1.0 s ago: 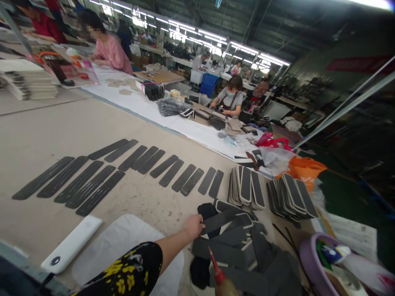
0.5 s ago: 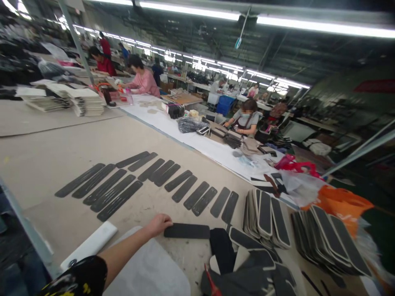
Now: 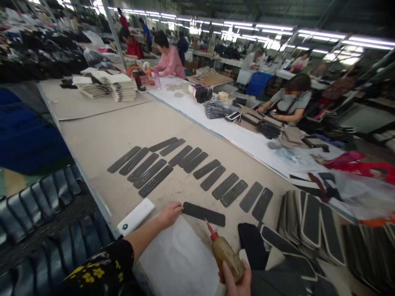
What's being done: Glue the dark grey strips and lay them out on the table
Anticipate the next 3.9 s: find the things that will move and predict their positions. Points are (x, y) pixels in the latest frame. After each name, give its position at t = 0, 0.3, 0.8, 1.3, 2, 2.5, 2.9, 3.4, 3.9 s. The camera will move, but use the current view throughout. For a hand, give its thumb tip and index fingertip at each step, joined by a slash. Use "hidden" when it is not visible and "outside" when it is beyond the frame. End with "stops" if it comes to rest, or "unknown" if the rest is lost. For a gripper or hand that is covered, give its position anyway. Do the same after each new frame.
glue squeeze bottle with red nozzle: (226, 255) (206, 228) (200, 223) (230, 239) (206, 231) (212, 239) (203, 233) (238, 248) (233, 251)
right hand: (228, 261)/(240, 258) (205, 234)/(216, 230) (200, 229)/(206, 224) (228, 244)/(239, 243) (205, 238)/(214, 233) (211, 247)/(222, 243) (202, 239)/(210, 233) (236, 252)/(248, 254) (231, 255)/(243, 256)

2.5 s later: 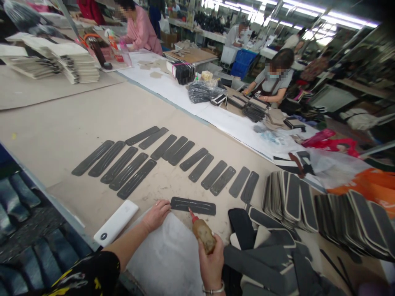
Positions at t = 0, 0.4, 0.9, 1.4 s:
glue squeeze bottle with red nozzle: (202, 233) (193, 229) (229, 237) (224, 240)
right hand: (202, 241)/(213, 235) (193, 235)/(201, 227) (227, 241)/(238, 239) (222, 245)/(234, 243)

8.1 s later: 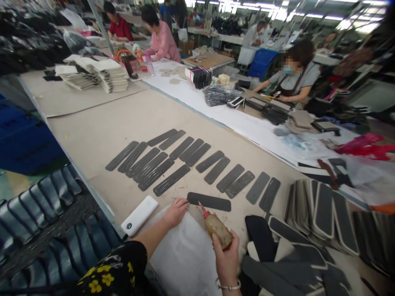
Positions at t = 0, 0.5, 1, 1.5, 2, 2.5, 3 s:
glue squeeze bottle with red nozzle: (217, 229) (204, 213) (235, 225) (214, 223) (239, 231) (203, 222) (242, 236)
right hand: (216, 237)/(228, 231) (203, 218)/(211, 212) (232, 229)/(243, 227) (213, 229)/(222, 224) (236, 235)/(249, 235) (203, 228)/(212, 222) (241, 240)/(252, 240)

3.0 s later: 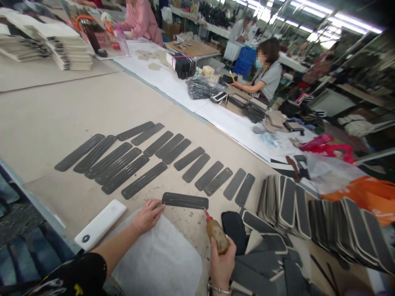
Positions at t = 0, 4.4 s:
glue squeeze bottle with red nozzle: (217, 234) outside
left hand: (159, 211)/(165, 207) (156, 172)/(157, 171)
right hand: (215, 240)/(226, 237) outside

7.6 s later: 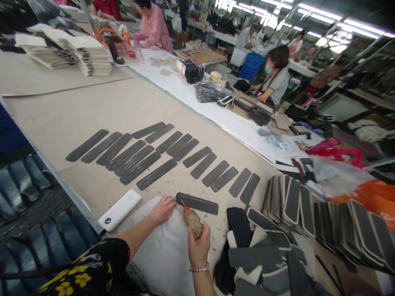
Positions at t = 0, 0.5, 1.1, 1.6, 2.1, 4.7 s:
glue squeeze bottle with red nozzle: (193, 222) (214, 233) (216, 235) (227, 232) (214, 235) hidden
dark grey strip: (197, 203) (197, 203) (197, 203) (197, 203) (197, 203) (169, 179)
left hand: (174, 206)/(178, 205) (173, 206)/(178, 206) (173, 207)/(178, 206) (173, 207)/(178, 206) (173, 207)/(178, 206) (147, 190)/(149, 190)
right hand: (192, 228)/(200, 222) (212, 239)/(224, 236) (214, 240)/(225, 237) (226, 234)/(236, 234) (213, 239)/(224, 237) unknown

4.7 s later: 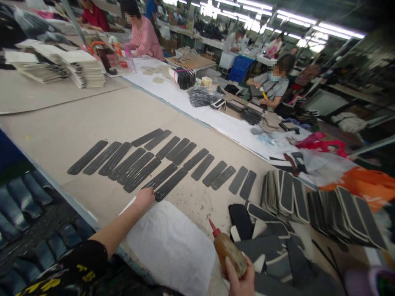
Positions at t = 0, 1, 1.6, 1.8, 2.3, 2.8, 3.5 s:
glue squeeze bottle with red nozzle: hidden outside (245, 271) (227, 243) (198, 221) (217, 219) (200, 224)
dark grey strip: hidden (254, 244) (198, 205) stops
left hand: (150, 195)/(152, 195) (237, 248)/(233, 248) (182, 205)/(179, 207) (178, 201)/(177, 200) (177, 215)/(182, 212) stops

